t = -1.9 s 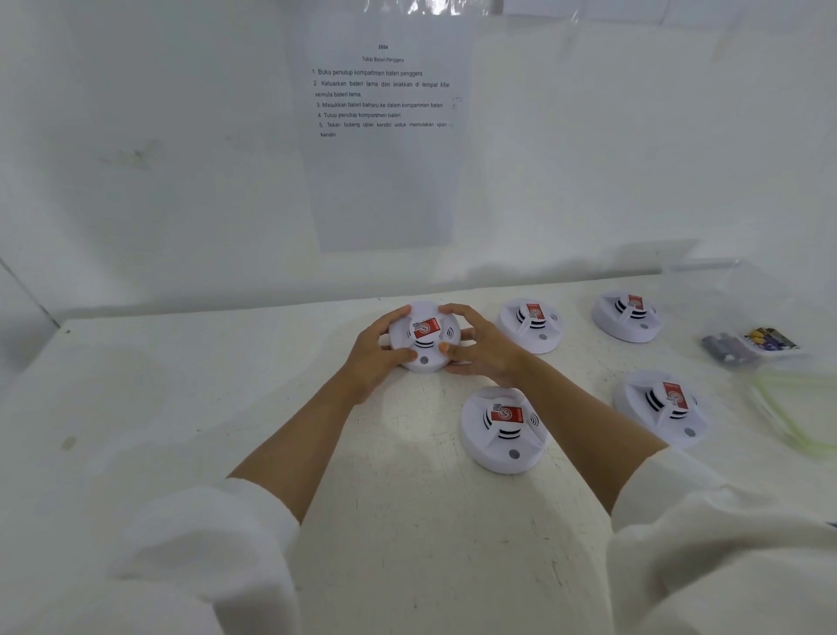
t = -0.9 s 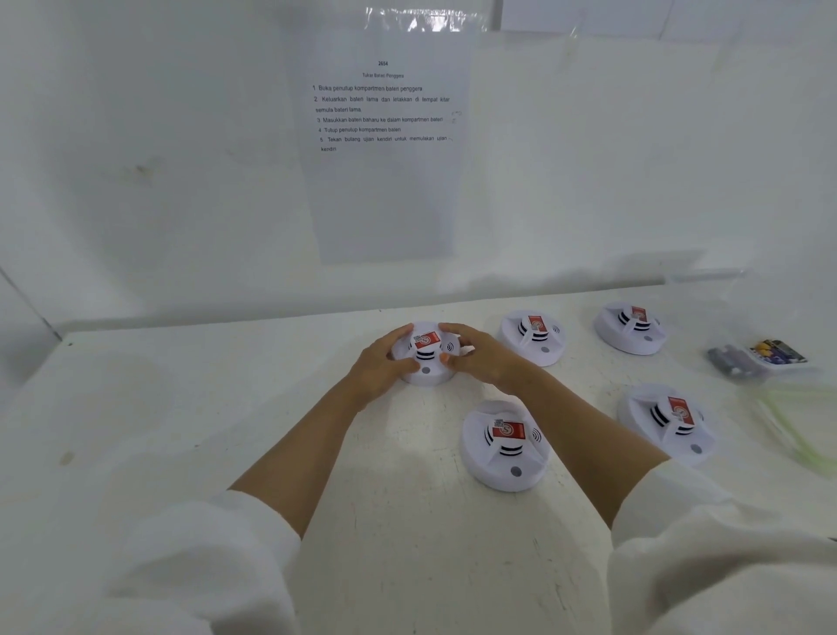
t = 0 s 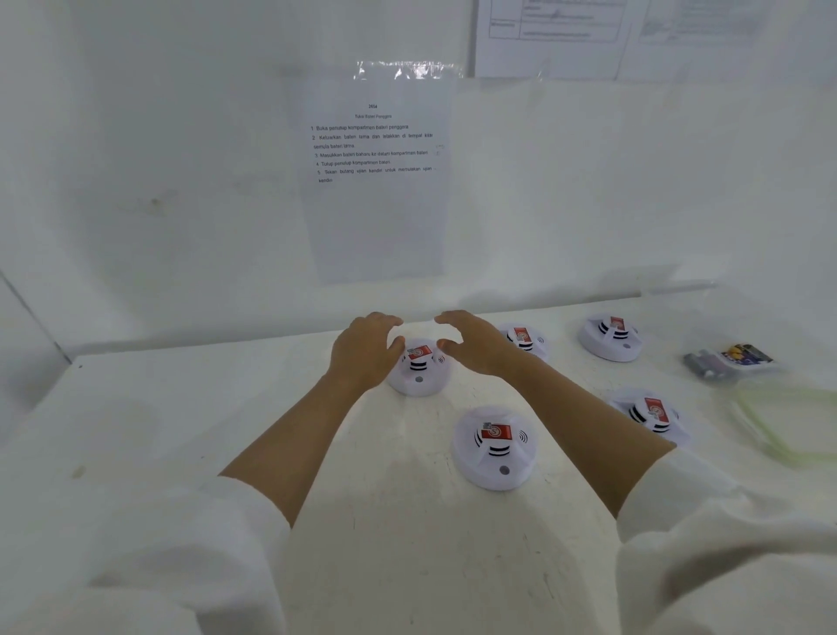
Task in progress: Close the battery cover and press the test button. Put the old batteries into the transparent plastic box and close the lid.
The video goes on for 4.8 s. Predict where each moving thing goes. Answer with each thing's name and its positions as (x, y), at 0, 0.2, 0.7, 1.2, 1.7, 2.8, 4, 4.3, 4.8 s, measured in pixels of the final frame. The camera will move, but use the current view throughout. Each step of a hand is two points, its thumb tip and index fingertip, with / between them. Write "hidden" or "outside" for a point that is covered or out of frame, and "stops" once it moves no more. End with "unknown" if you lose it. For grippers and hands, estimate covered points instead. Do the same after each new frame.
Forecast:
clear plastic lid with green rim: (793, 422) (793, 422) (793, 422) (793, 422) (793, 422) (778, 419) (789, 411) (805, 378) (756, 325)
left hand: (400, 331)/(397, 314) (407, 332)/(406, 313) (494, 346)/(483, 329) (587, 377)/(571, 356) (754, 410)/(728, 386) (721, 442)/(731, 427) (748, 426)/(760, 425) (774, 382)/(797, 380) (761, 326)/(719, 312)
right hand: (440, 340)/(436, 316) (449, 340)/(445, 316) (536, 350)/(525, 330) (638, 382)/(619, 355) (805, 413)/(770, 384) outside outside outside outside/(830, 303)

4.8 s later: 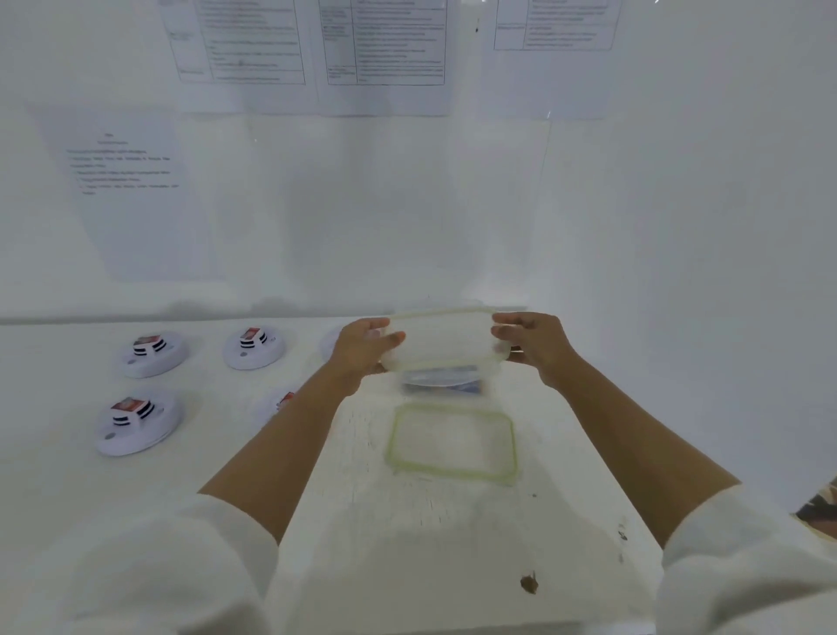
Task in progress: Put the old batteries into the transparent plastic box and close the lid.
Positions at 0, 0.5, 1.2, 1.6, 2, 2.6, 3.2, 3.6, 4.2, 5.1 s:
clear plastic lid with green rim: (445, 339) (440, 299) (436, 306) (437, 307) (437, 306) (436, 305) (435, 306) (437, 310) stops
left hand: (400, 335)/(390, 322) (402, 305)/(392, 290) (402, 314)/(390, 300) (402, 313)/(389, 300) (397, 315)/(392, 299) (397, 305)/(389, 300) (399, 305)/(383, 291) (400, 307)/(397, 289) (432, 327)/(437, 294) (433, 328)/(435, 302)
right hand: (492, 331)/(492, 320) (482, 294)/(482, 284) (476, 306)/(471, 299) (478, 311)/(474, 302) (480, 312)/(474, 302) (477, 304)/(475, 299) (477, 301)/(477, 284) (483, 306)/(474, 282) (442, 298)/(436, 279) (439, 297)/(432, 289)

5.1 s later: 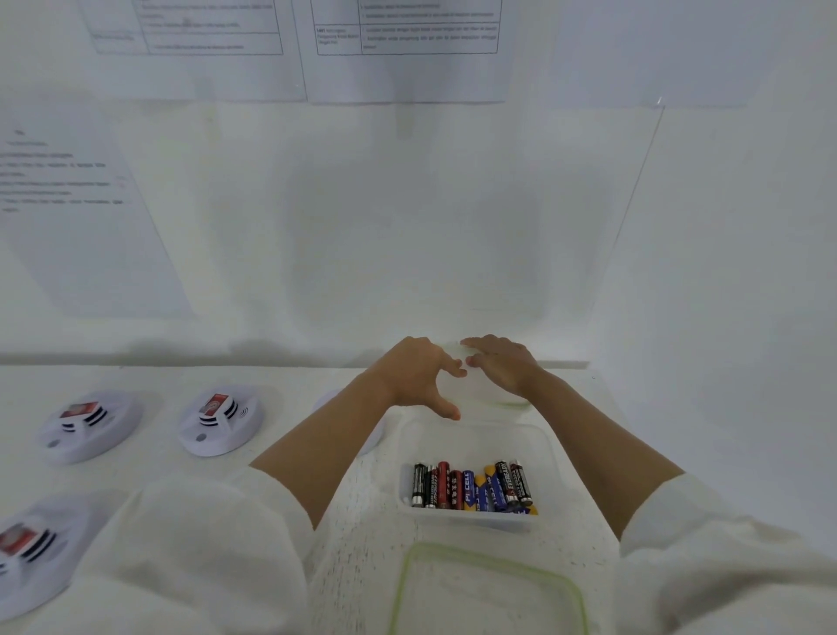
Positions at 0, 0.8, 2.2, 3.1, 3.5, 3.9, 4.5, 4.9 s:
clear plastic lid with green rim: (489, 600) (489, 600) (496, 488) (472, 469) (473, 468) (473, 463) (474, 470) (476, 472)
left hand: (462, 412)/(466, 366) (460, 414)/(468, 393) (392, 524)/(382, 546) (405, 478)/(393, 476) (402, 482)/(389, 482) (402, 462)/(371, 459) (463, 539)/(459, 478) (464, 560)/(458, 480)
right hand: (470, 356)/(462, 340) (506, 413)/(483, 387) (591, 568)/(586, 540) (544, 500)/(545, 482) (543, 498)/(554, 475) (540, 483)/(563, 497) (490, 466)/(469, 427) (482, 457)/(463, 432)

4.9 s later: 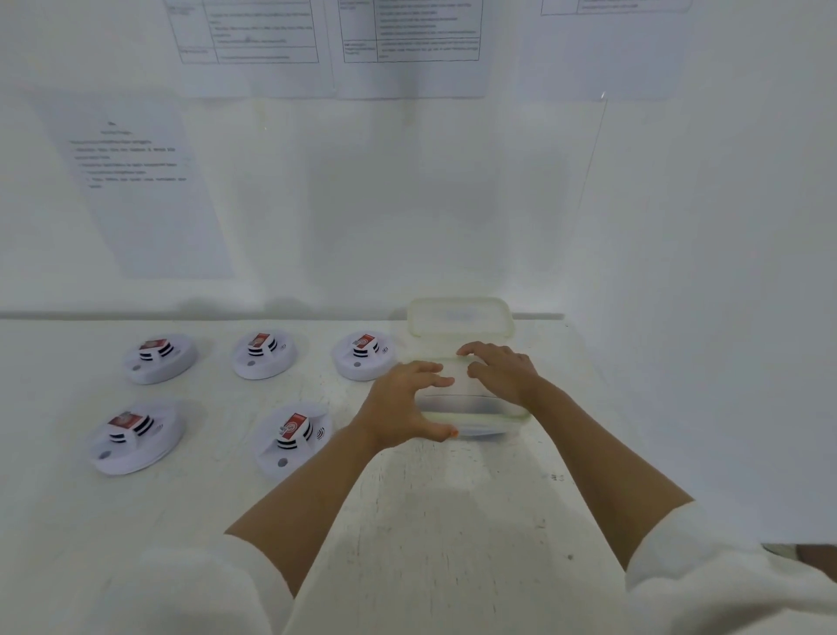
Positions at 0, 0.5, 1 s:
right hand: (472, 365)/(458, 351) (471, 363)/(461, 343) (469, 418)/(459, 360)

